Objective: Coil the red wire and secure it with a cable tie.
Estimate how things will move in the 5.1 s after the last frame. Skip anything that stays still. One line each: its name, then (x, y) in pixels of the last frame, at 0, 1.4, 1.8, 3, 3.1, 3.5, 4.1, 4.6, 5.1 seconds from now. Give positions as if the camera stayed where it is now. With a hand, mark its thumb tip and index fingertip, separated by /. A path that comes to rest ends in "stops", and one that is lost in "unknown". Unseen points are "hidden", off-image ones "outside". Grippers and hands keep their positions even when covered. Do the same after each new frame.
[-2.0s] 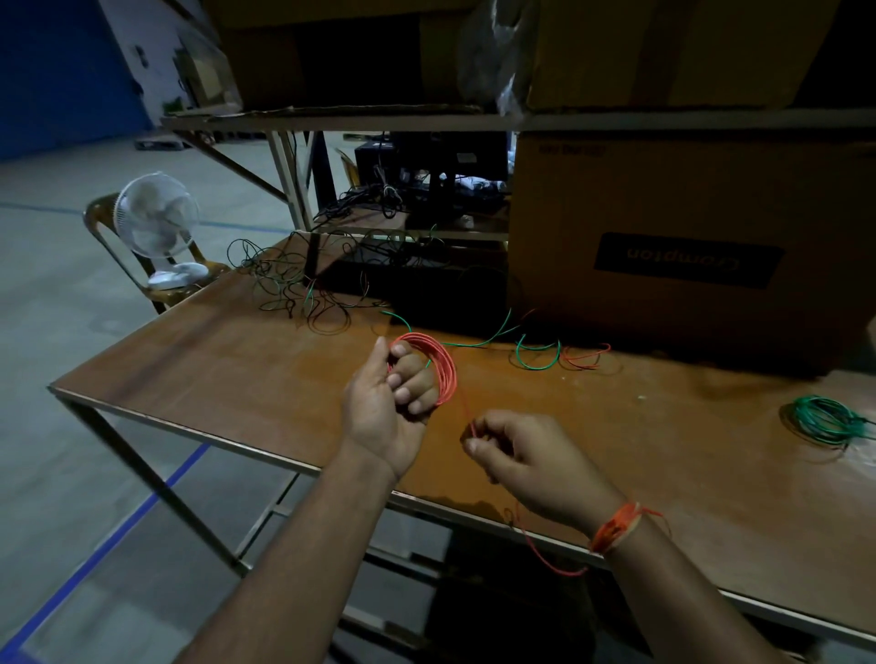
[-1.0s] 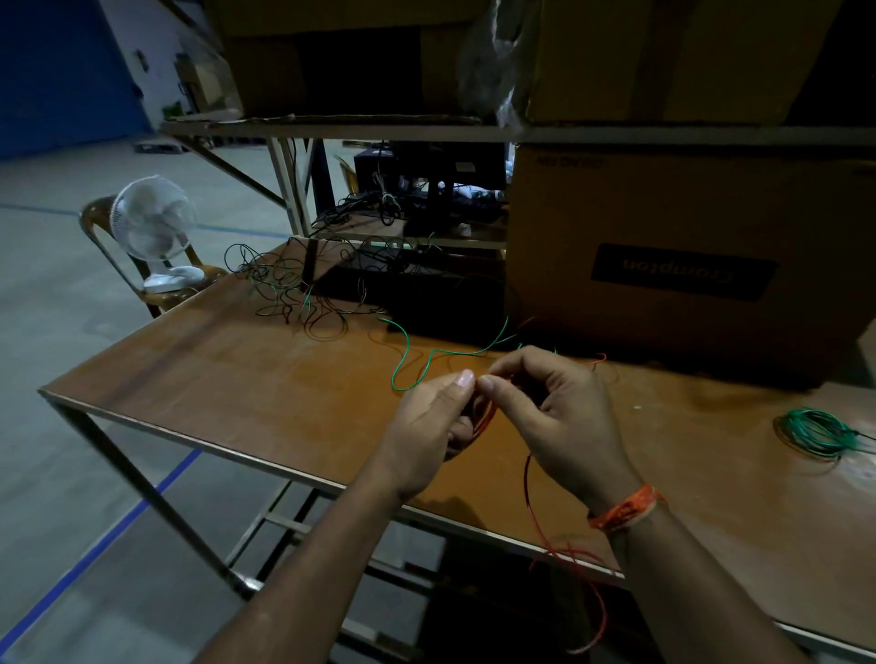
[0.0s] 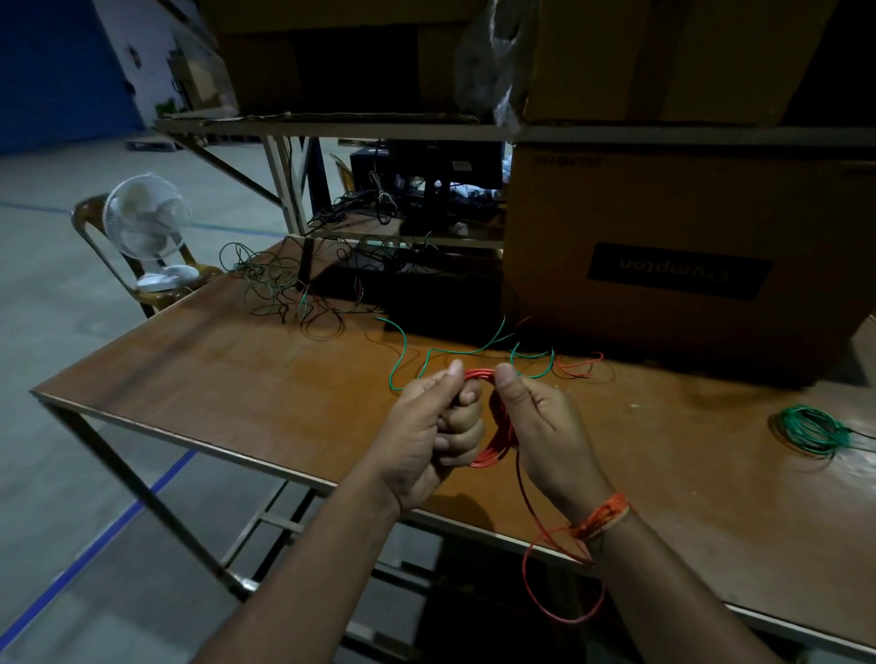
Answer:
red wire: (487, 415) (470, 418) (450, 406) (458, 405) (459, 405) (464, 430) (436, 411) (458, 413) (429, 402)
left hand: (459, 359)/(466, 399) (452, 379)/(459, 427) (404, 361)/(420, 396) unknown
right hand: (503, 365)/(494, 416) (496, 376)/(484, 394) (491, 422)/(484, 438) unknown

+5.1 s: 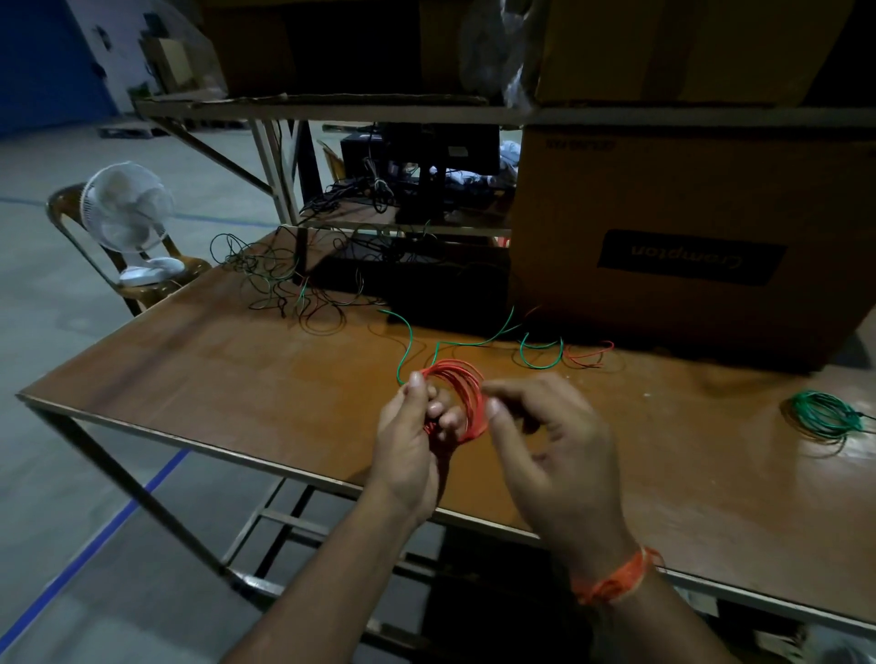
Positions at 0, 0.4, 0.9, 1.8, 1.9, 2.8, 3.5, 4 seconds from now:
red wire: (456, 400) (463, 421) (527, 422) (711, 417) (715, 417) (752, 427) (842, 488) outside
left hand: (417, 369)/(433, 395) (436, 368)/(448, 399) (506, 357)/(516, 384) (704, 384)/(697, 389) (706, 384)/(699, 388) (753, 393)/(742, 397) (843, 451)/(835, 451) outside
right hand: (493, 403)/(482, 388) (486, 385)/(457, 394) (550, 404)/(539, 387) (731, 397)/(725, 387) (736, 399)/(731, 388) (787, 418)/(782, 405) outside outside

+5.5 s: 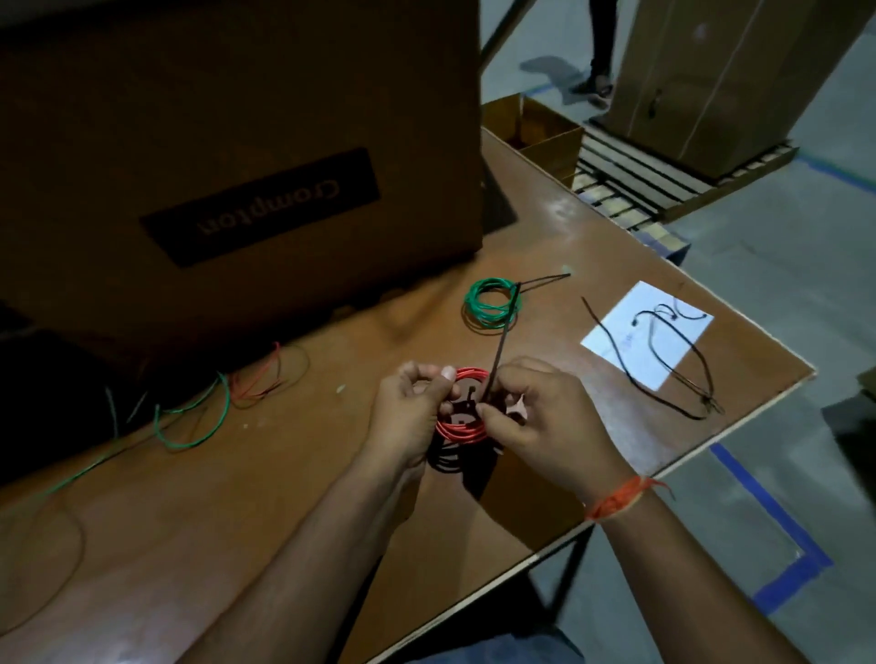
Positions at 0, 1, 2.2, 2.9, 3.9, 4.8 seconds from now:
red wire: (464, 407) (338, 451) (346, 467) (347, 468) (340, 472) (340, 477)
black cable tie: (501, 345) (334, 368) (324, 414) (322, 415) (319, 407) (310, 381)
left hand: (450, 370)/(445, 374) (314, 412)/(316, 423) (319, 407)/(322, 442) (321, 409)/(322, 445) (319, 413)/(321, 440) (320, 418)/(323, 440)
right hand: (481, 406)/(487, 410) (323, 414)/(328, 414) (330, 414)/(335, 423) (324, 412)/(332, 425) (317, 387)/(326, 398) (304, 372)/(322, 393)

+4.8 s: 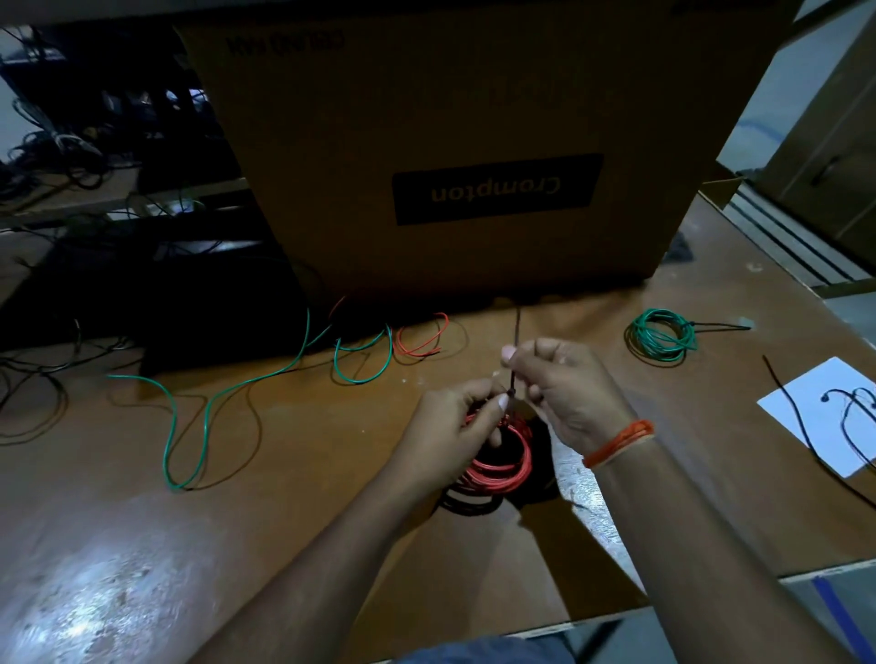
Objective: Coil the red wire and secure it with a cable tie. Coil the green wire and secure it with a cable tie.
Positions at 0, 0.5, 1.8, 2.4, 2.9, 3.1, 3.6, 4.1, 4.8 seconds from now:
red wire: (495, 455) (496, 459) (570, 429) (700, 399) (688, 392) (676, 388) stops
black cable tie: (515, 359) (513, 361) (592, 340) (770, 348) (777, 338) (795, 329) hidden hidden hidden
long green wire: (209, 401) (209, 401) (209, 401) (209, 401) (209, 401) (209, 401) (209, 401) (209, 401) (280, 441)
left hand: (505, 395)/(510, 416) (503, 390)/(507, 413) (586, 369)/(592, 389) (717, 370)/(719, 341) (659, 362)/(654, 358) (611, 363)/(609, 358) (366, 396)/(373, 388) (200, 436)/(208, 434) (232, 514)/(219, 561)
right hand: (498, 348)/(517, 373) (507, 332)/(515, 359) (590, 399)/(594, 395) (745, 390)/(743, 387) (744, 356)/(757, 363) (685, 346)/(697, 340) (396, 389)/(400, 381) (279, 406)/(296, 377) (223, 416)/(252, 403)

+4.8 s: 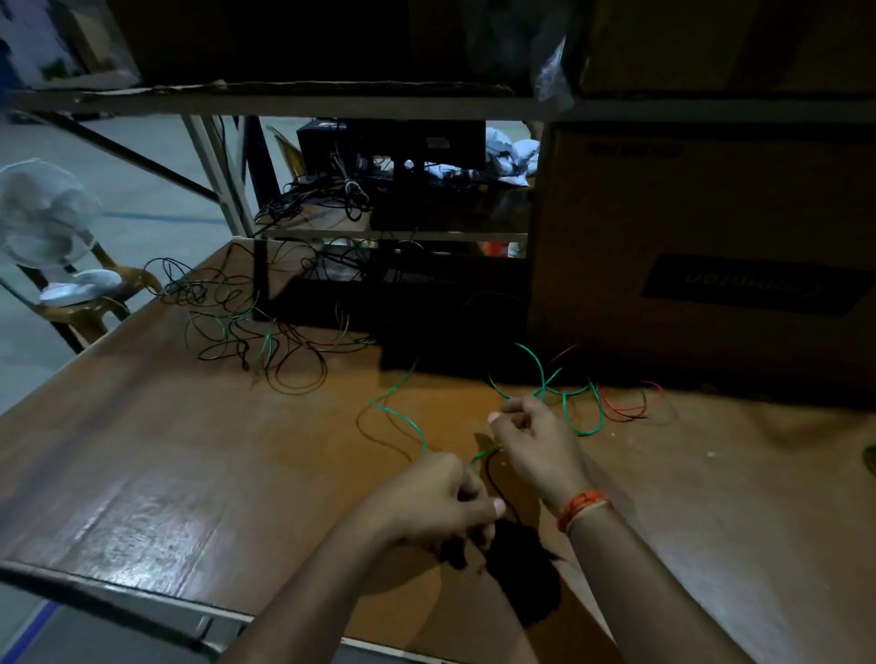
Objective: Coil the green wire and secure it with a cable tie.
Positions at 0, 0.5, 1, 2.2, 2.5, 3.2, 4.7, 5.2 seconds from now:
long green wire: (479, 456) (516, 526) (527, 433) (582, 411) (546, 421) (462, 478) (527, 468) (497, 521)
left hand: (500, 500)/(484, 538) (553, 558)/(531, 591) (528, 439)/(507, 466) (561, 440)/(549, 387) (512, 456)/(516, 461) (356, 518)/(412, 570) (469, 415)/(518, 417) (492, 440)/(528, 449)
right hand: (484, 415)/(497, 413) (548, 403)/(546, 408) (553, 470)/(539, 460) (652, 468)/(644, 459) (643, 455)/(628, 451) (569, 552)/(542, 564) (658, 634)/(680, 644) (599, 588)/(600, 595)

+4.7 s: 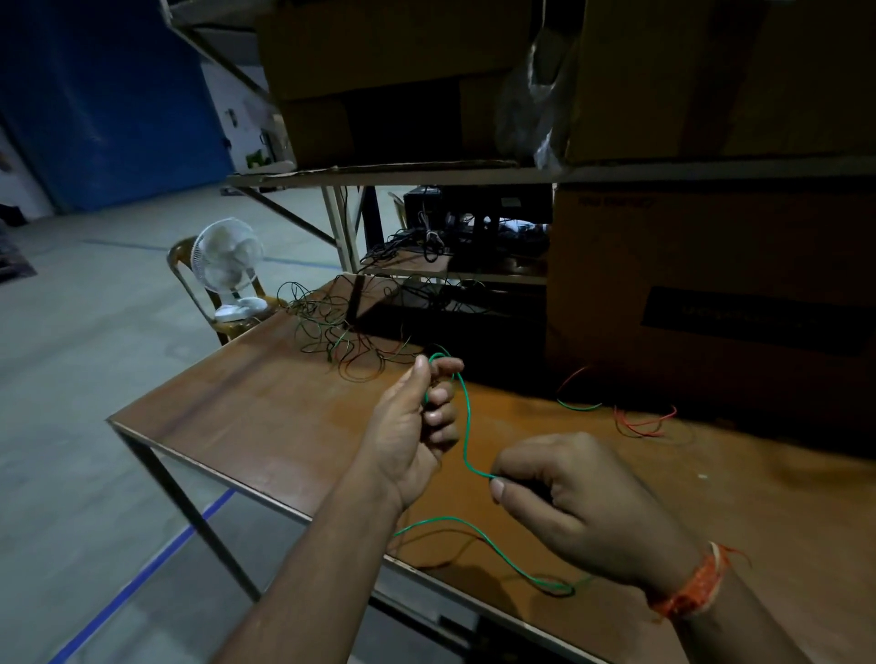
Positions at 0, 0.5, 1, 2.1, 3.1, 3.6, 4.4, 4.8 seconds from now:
long green wire: (465, 404) (431, 430) (452, 417) (467, 422) (455, 401) (389, 369) (399, 356) (438, 385)
left hand: (425, 357)/(458, 364) (434, 371)/(461, 385) (440, 393)/(455, 431) (443, 381)/(445, 409) unknown
right hand: (492, 477)/(516, 498) (454, 435)/(469, 457) (467, 400)/(458, 398) (478, 366)/(495, 415) (469, 385)/(479, 421) (511, 405)/(508, 391) (460, 455)/(451, 415) (462, 388)/(467, 338)

